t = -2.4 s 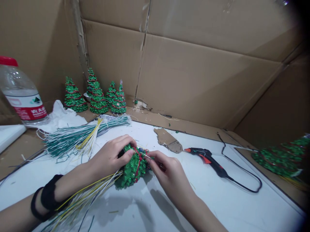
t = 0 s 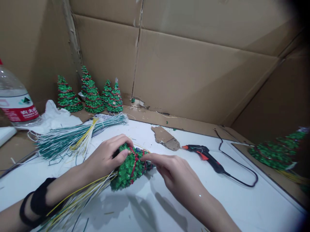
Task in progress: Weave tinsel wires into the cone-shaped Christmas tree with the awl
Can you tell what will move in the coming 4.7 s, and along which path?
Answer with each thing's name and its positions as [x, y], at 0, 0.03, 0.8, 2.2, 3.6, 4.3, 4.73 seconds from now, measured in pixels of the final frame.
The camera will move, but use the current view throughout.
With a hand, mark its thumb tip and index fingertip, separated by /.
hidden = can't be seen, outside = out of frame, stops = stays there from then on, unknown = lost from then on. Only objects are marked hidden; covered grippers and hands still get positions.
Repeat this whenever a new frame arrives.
wooden-handled awl: hidden hidden hidden hidden [205, 199] [186, 226] [171, 200]
right hand: [161, 166]/[140, 160] [162, 166]/[140, 160] [164, 168]/[146, 170] [163, 165]/[147, 163] [156, 174]/[147, 173] [148, 177]/[140, 172] [162, 183]/[146, 172]

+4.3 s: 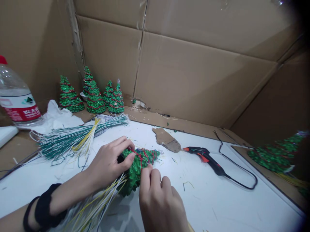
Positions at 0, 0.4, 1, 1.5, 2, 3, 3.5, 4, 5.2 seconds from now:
wooden-handled awl: [190, 227] [175, 201] [161, 178] [152, 162] [153, 163] [155, 166] hidden hidden hidden
left hand: [135, 152]/[134, 154] [135, 151]/[133, 155] [136, 150]/[133, 155] [138, 157]/[134, 155] [140, 158]/[134, 157] [139, 159]/[134, 157] [138, 158]/[133, 156] [138, 157]/[133, 156] [130, 143]/[134, 142]
right hand: [152, 179]/[143, 173] [165, 185]/[149, 173] [157, 167]/[149, 170] [162, 169]/[153, 171] [164, 176]/[148, 156] [160, 171]/[143, 159] [158, 173]/[144, 162] [157, 171]/[143, 158] [175, 147]/[168, 136]

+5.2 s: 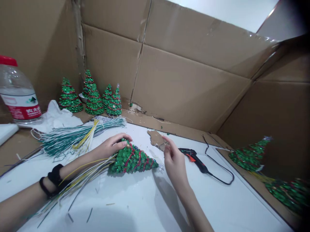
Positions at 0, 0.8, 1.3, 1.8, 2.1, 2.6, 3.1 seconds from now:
green Christmas tree with red garlands and trailing wires: [132, 160] [129, 159] [131, 158] [131, 158] [131, 158] [140, 140] [174, 80]
wooden-handled awl: hidden hidden [211, 163] [235, 224] [193, 197] [192, 177] outside
left hand: [128, 143]/[132, 142] [119, 137]/[125, 139] [86, 129]/[94, 126] [117, 216]/[124, 218] [118, 160]/[113, 155] [138, 124]/[135, 132] [146, 63]/[156, 64]
right hand: [167, 147]/[162, 138] [178, 147]/[171, 142] [201, 155]/[194, 159] [208, 190]/[204, 222] [179, 176]/[173, 188] [183, 162]/[186, 171] outside

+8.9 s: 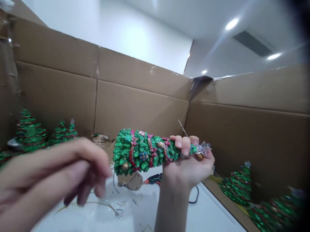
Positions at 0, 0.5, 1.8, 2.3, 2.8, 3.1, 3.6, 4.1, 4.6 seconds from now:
green Christmas tree with red garlands and trailing wires: [151, 151] [156, 142] [86, 191] [61, 206] [59, 176] [79, 169] [93, 160] [63, 175] [61, 184]
wooden-handled awl: [190, 141] [191, 148] [155, 147] [117, 200] [94, 169] [112, 148] [130, 141] [110, 148] [112, 163]
right hand: [208, 147]/[195, 146] [202, 151]/[197, 150] [181, 159]/[172, 180] unknown

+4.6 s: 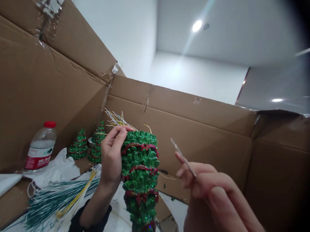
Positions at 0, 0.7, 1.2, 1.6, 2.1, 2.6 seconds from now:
green Christmas tree with red garlands and trailing wires: [141, 179] [138, 179] [138, 179] [146, 182] [147, 185] [150, 185]
wooden-handled awl: [195, 176] [176, 202] [171, 207] [170, 193] [168, 201] [167, 200]
left hand: [127, 128]/[132, 132] [122, 128]/[127, 131] [123, 127]/[128, 131] [137, 132]/[144, 137] [140, 131]/[147, 134] [141, 133]/[149, 137]
right hand: [211, 184]/[197, 203] [211, 185]/outside [215, 205]/outside unknown

